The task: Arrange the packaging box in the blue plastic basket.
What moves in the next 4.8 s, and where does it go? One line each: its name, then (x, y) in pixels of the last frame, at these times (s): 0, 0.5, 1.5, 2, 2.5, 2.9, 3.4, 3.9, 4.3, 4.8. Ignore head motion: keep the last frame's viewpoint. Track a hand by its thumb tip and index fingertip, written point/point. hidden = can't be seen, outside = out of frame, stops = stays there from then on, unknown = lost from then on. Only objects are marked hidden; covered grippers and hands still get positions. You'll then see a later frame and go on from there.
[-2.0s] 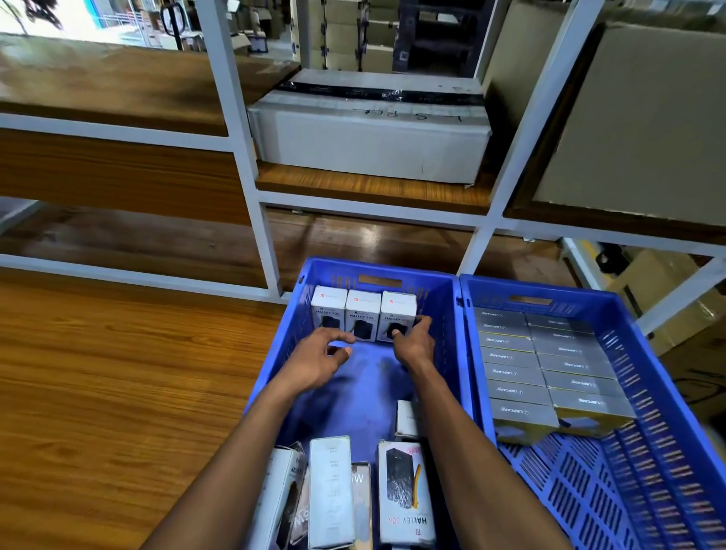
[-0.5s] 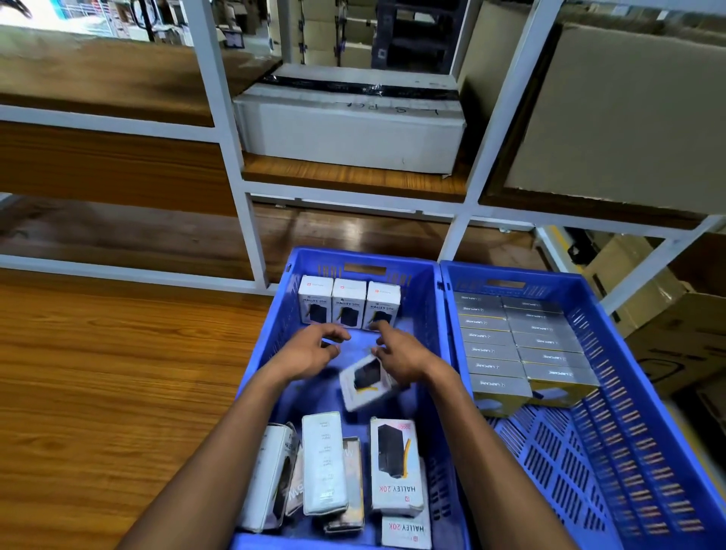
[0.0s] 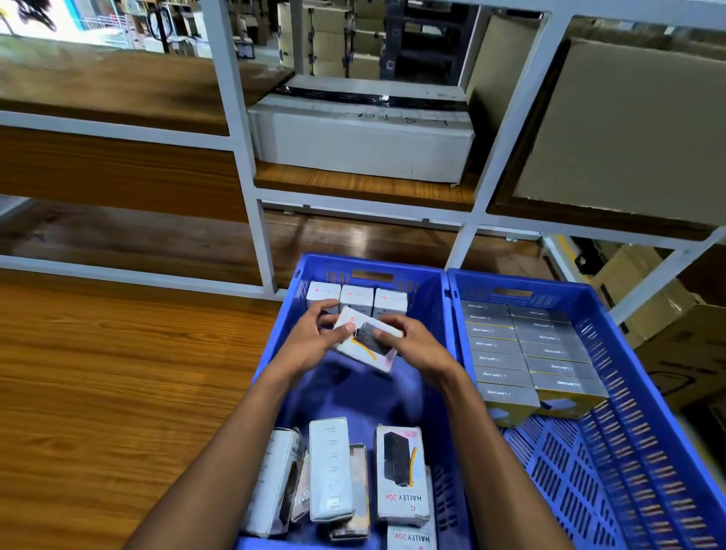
white Halley power bank box: (368, 338) (363, 324) (318, 321) stops
white Halley power bank box: (330, 469) (330, 469) (330, 469) (330, 469) (330, 467) (337, 461) (333, 481) (356, 392) (363, 361) (365, 330)
left hand: (354, 326)/(341, 306) (337, 328)/(331, 309) (341, 364)/(317, 337) (325, 363)/(316, 333) (316, 357)/(326, 339) (317, 361)/(328, 348) (320, 362)/(333, 357) (324, 336)/(341, 345) (349, 335)/(360, 339) (351, 342)/(344, 328)
right hand: (375, 331)/(374, 323) (366, 339)/(377, 318) (338, 340)/(337, 322) (342, 349)/(335, 339) (302, 414)/(316, 378) (335, 395)/(336, 366) (315, 463)/(305, 400) (344, 357)/(341, 346) (374, 322)/(357, 334) (373, 337)/(382, 319)

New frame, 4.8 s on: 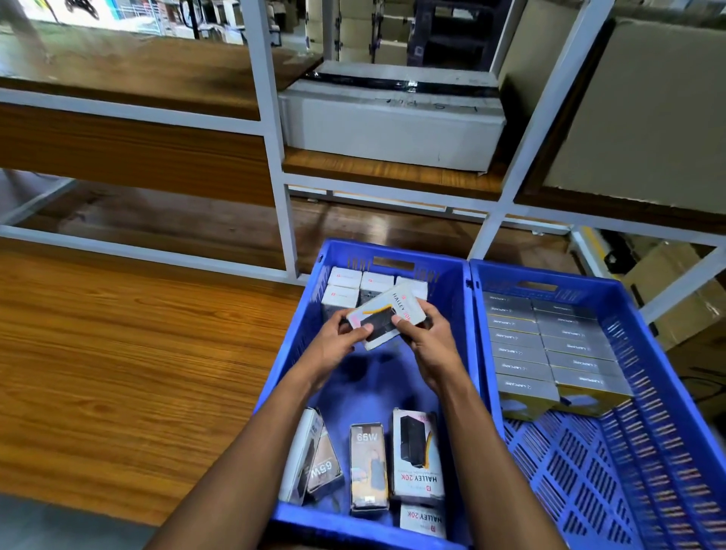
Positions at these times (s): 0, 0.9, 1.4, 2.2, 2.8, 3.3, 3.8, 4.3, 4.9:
white Halley power bank box: (386, 316) (377, 310) stops
white Halley power bank box: (301, 455) (301, 455) (301, 455) (301, 455) (301, 455) (304, 454) (304, 453) (314, 453) (368, 350)
left hand: (371, 327)/(365, 313) (365, 339)/(360, 322) (364, 343)/(361, 316) (356, 330)/(363, 319) (330, 295)/(356, 313) (319, 306)/(352, 326) (311, 302)/(343, 316) (317, 301)/(349, 317) (362, 333)/(352, 314)
right hand: (393, 323)/(403, 306) (383, 327)/(389, 291) (383, 312)/(392, 306) (379, 308)/(369, 324) (316, 428)/(304, 401) (315, 435)/(301, 411) (320, 435)/(306, 403) (326, 448)/(306, 409) (368, 317)/(376, 316)

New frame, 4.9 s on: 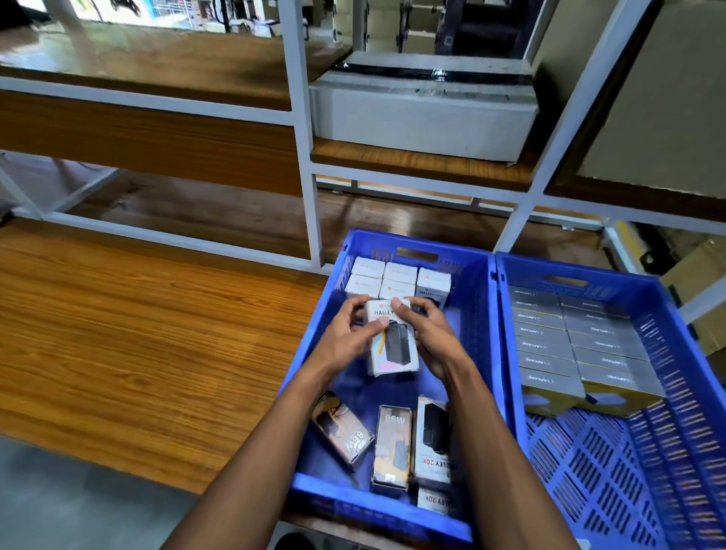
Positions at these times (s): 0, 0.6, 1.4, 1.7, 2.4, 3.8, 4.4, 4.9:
white Halley power bank box: (391, 337) (393, 313) (437, 301) (431, 304) (435, 313) stops
white Halley power bank box: (434, 441) (434, 441) (434, 441) (434, 441) (434, 441) (430, 394) (405, 338) (385, 336)
left hand: (386, 320)/(376, 301) (381, 322)/(366, 286) (419, 315)/(422, 291) (409, 323)/(415, 304) (384, 341)/(377, 310) (435, 382)/(428, 374) (392, 338)/(383, 323) (372, 341)/(367, 328)
right hand: (392, 305)/(400, 305) (392, 329)/(404, 296) (432, 322)/(444, 291) (435, 332)/(447, 298) (450, 329)/(485, 308) (441, 325)/(428, 341) (423, 351)/(433, 332) (394, 344)/(399, 319)

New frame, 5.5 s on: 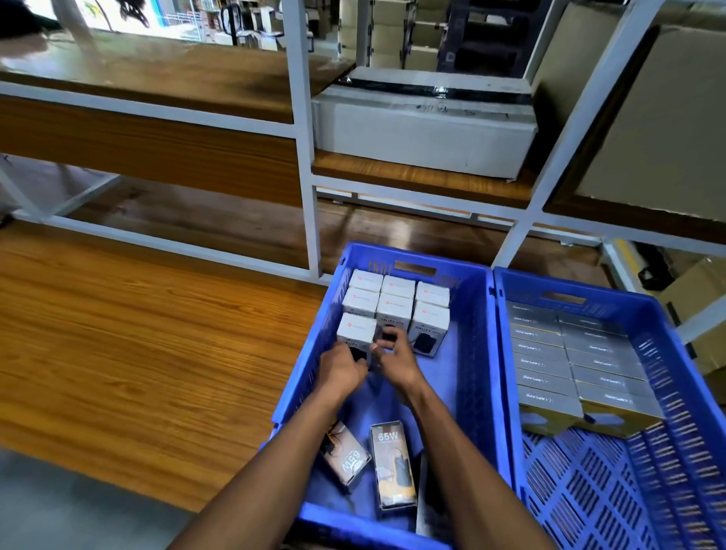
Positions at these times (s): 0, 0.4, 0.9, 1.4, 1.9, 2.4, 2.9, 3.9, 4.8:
white Halley power bank box: (392, 465) (392, 465) (392, 465) (392, 465) (395, 471) (400, 395) (407, 364) (387, 345) (392, 344)
left hand: (363, 360)/(348, 351) (362, 366)/(355, 352) (358, 369)/(355, 350) (355, 368)/(352, 349) (364, 370)/(377, 368) (378, 361)/(383, 367) (400, 358)/(396, 344) (373, 357)/(364, 342) (365, 351)/(373, 347)
right hand: (372, 349)/(379, 335) (376, 361)/(369, 348) (431, 358)/(443, 331) (422, 360)/(441, 351) (372, 434)/(389, 425) (417, 348)/(411, 365) (427, 342)/(421, 341) (402, 349)/(410, 339) (362, 372)/(373, 387)

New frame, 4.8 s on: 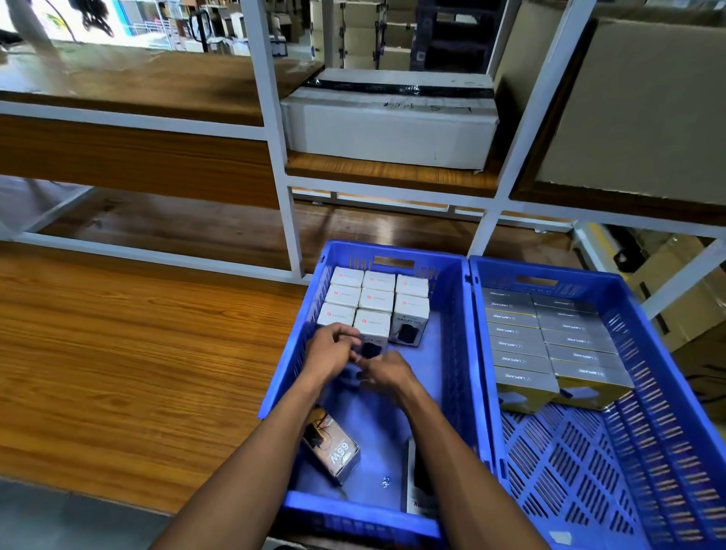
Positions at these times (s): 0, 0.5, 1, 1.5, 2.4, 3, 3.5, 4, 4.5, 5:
white Halley power bank box: (331, 443) (338, 437) (381, 356) (384, 328) (401, 330) (410, 336) (406, 344) (405, 348) (407, 339) (406, 337)
left hand: (348, 345)/(357, 340) (343, 334)/(356, 328) (359, 320)/(358, 317) (372, 323)/(362, 304) (383, 352)/(392, 345) (388, 373)/(391, 327) (382, 380)/(392, 352) (376, 386)/(380, 359) (369, 382)/(372, 361) (356, 366)/(349, 354)
right hand: (347, 366)/(359, 380) (310, 445)/(330, 412) (381, 343)/(376, 338) (438, 300)/(404, 322) (403, 316)/(414, 300) (414, 350)/(420, 313) (425, 357)/(425, 333) (411, 367)/(442, 340) (401, 356)/(418, 356) (396, 352)/(432, 326)

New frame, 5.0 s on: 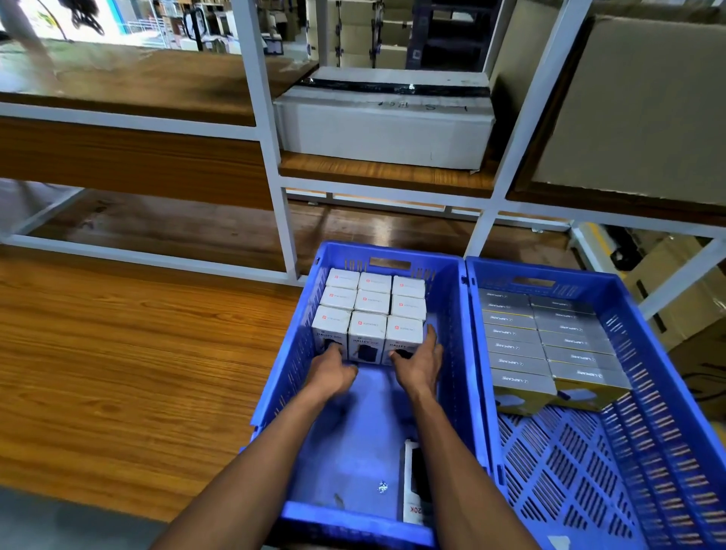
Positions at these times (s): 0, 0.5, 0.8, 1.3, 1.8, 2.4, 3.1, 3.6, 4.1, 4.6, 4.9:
white Halley power bank box: (416, 482) (416, 482) (416, 482) (416, 482) (429, 487) (427, 490) (418, 485) (397, 463) (389, 375) (392, 381) (388, 382)
left hand: (352, 369)/(345, 357) (361, 370)/(349, 347) (359, 373)/(356, 344) (379, 382)/(384, 375) (406, 457)/(422, 445) (424, 466)/(419, 448) (414, 465)/(405, 445) (395, 440)/(395, 431) (372, 358)/(368, 357) (371, 383)/(374, 383) (370, 388)/(380, 379)
right hand: (392, 354)/(428, 328) (391, 354)/(422, 320) (392, 354)/(421, 320) (414, 367)/(439, 338) (428, 414)/(425, 423) (408, 402)/(409, 414) (423, 414)/(419, 415) (421, 400)/(414, 402) (416, 334)/(426, 356) (408, 370)/(418, 343) (405, 389)/(410, 355)

